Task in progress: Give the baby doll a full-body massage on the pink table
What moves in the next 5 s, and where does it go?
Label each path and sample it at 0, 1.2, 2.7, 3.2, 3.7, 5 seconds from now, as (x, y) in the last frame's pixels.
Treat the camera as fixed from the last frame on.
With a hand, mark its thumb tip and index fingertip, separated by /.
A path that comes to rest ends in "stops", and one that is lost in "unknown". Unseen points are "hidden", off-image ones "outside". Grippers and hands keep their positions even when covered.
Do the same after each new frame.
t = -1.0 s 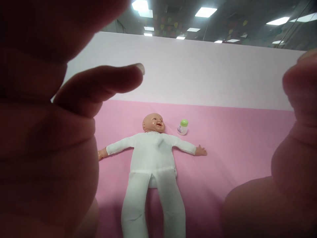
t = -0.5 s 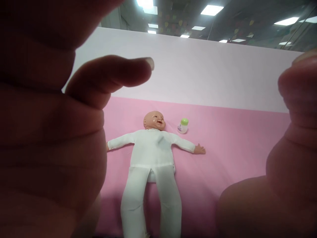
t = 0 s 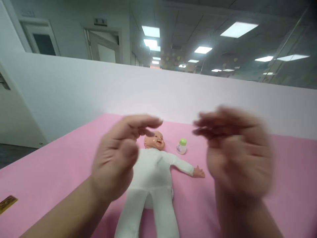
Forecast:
baby doll in white outfit: (153, 177) (153, 170) (153, 171) (153, 171) (153, 171) (156, 171)
left hand: (141, 135)/(156, 127) (148, 155)/(141, 161) unknown

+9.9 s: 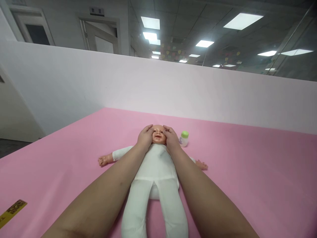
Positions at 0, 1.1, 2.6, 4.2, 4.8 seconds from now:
right hand: (163, 131)/(164, 126) (164, 129)/(164, 126) (163, 131)/(165, 126) (162, 131)/(165, 125) (159, 138)/(168, 125)

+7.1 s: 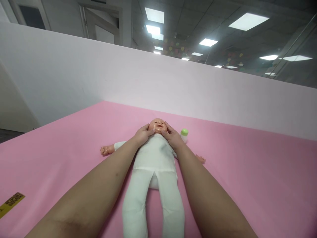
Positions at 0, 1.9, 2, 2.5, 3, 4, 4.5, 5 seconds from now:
left hand: (157, 129)/(156, 126) (158, 127)/(155, 126) (159, 129)/(156, 126) (158, 131)/(155, 126) (152, 126)/(149, 123) (157, 133)/(145, 120) (152, 124)/(152, 123) (158, 129)/(153, 127)

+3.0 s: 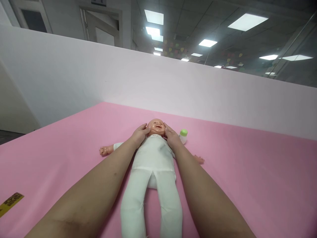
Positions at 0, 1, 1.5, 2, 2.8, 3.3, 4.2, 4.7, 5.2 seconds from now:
left hand: (151, 126)/(149, 124) (156, 133)/(145, 120) (151, 125)/(151, 124) (157, 130)/(153, 127) (156, 131)/(155, 128) (152, 124)/(155, 127) (156, 130)/(154, 127) (157, 131)/(154, 127) (152, 126)/(154, 127)
right hand: (165, 127)/(164, 123) (157, 134)/(165, 125) (164, 129)/(160, 126) (159, 133)/(161, 127) (158, 133)/(163, 126) (163, 128)/(163, 125) (158, 132)/(164, 126) (159, 131)/(163, 125) (163, 126)/(162, 124)

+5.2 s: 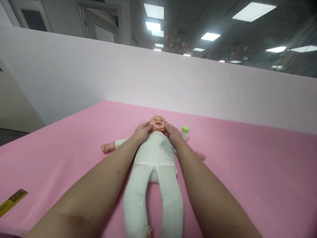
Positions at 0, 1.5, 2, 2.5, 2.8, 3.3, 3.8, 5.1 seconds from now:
right hand: (165, 123)/(163, 122) (169, 130)/(170, 126) (175, 137)/(183, 124) (176, 135)/(181, 124) (179, 136)/(182, 125) (154, 140)/(152, 127) (130, 179)/(135, 144) (134, 168)/(141, 137)

